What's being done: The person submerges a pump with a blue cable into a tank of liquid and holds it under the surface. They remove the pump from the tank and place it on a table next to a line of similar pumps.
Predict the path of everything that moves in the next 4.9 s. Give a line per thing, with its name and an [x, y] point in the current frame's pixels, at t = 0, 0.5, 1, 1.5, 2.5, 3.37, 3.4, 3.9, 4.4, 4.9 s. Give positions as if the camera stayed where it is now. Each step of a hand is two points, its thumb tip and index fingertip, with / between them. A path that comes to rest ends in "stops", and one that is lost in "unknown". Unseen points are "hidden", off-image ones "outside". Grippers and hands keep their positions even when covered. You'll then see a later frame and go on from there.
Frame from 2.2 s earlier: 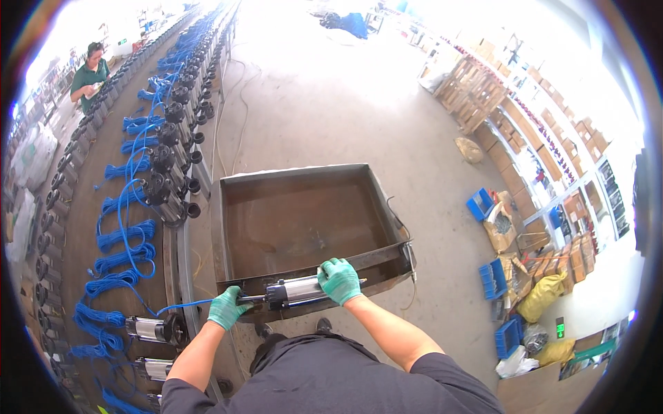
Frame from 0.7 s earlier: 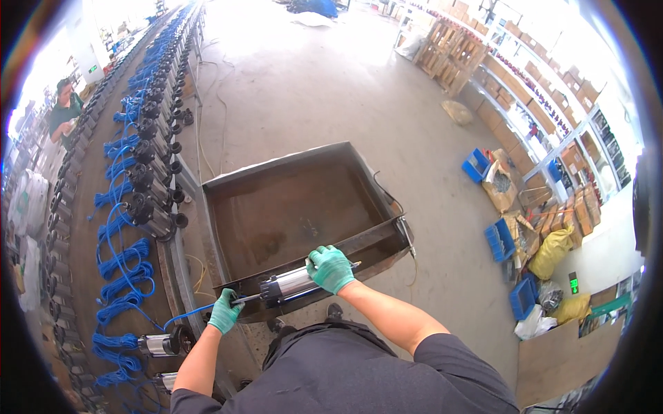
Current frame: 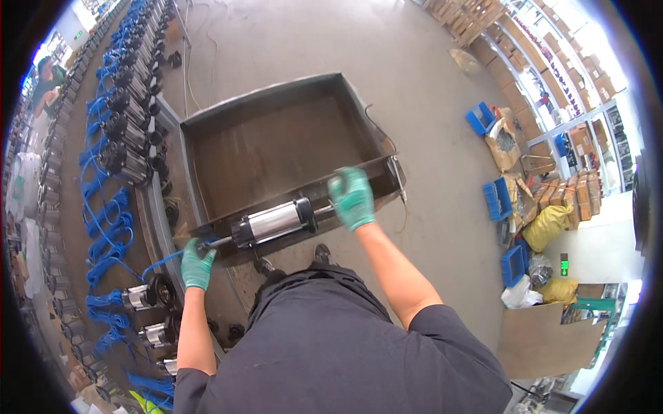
steel and black pump with blue cable: [273, 223] [273, 226] [280, 223] [285, 226] [283, 226] [276, 226] [276, 226] [276, 226] [273, 221] [290, 161]
metal socket wrench: [399, 180] [365, 171] [211, 278] [206, 277] [207, 276] [407, 188] [405, 187] [398, 175] [397, 166] [397, 166]
left hand: [212, 251]/[197, 239] [231, 252]/[220, 237] [185, 243]/[198, 248] [199, 237]/[207, 245] [203, 235]/[210, 244] [251, 237]/[254, 230] [242, 243]/[244, 236] [186, 257]/[178, 246] [162, 254]/[161, 255] [227, 212]/[221, 217]
right hand: [336, 180]/[341, 171] [353, 189]/[353, 190] [261, 255]/[259, 241] [294, 201]/[294, 198] [291, 201]/[292, 198] [403, 201]/[406, 200] [405, 199]/[409, 198] [392, 185]/[399, 182] [319, 196]/[316, 195] [313, 141]/[315, 135]

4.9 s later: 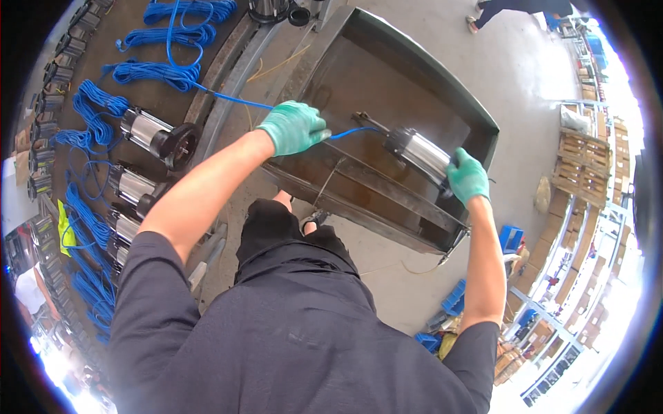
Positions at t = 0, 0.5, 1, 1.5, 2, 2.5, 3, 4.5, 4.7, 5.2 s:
steel and black pump with blue cable: [423, 157] [384, 136] [378, 133] [378, 132] [378, 132] [378, 132] [378, 132] [378, 132] [386, 132] [392, 143]
left hand: [326, 133]/[313, 130] [320, 104]/[311, 111] [316, 109]/[304, 112] [309, 104]/[294, 108] [306, 101]/[291, 108] [306, 101]/[291, 108] [306, 102]/[291, 109] [344, 108]/[343, 100] [385, 129]/[381, 122] [395, 140]/[390, 135]
right hand: [452, 163]/[455, 159] [411, 141]/[416, 133] [441, 171]/[444, 163] [451, 188]/[450, 192] stops

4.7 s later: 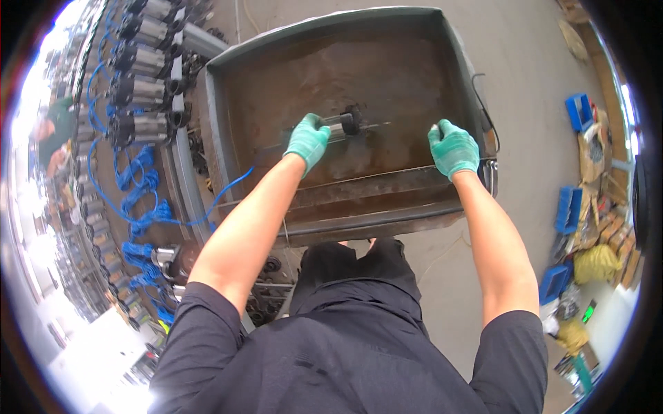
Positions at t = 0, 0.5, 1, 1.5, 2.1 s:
steel and black pump with blue cable: [329, 126] [343, 132] [335, 141] [336, 140] [318, 146]
left hand: [324, 126]/[319, 122] [343, 126]/[335, 126] [328, 143]/[319, 142] [330, 143]/[321, 143] [294, 155]/[279, 158]

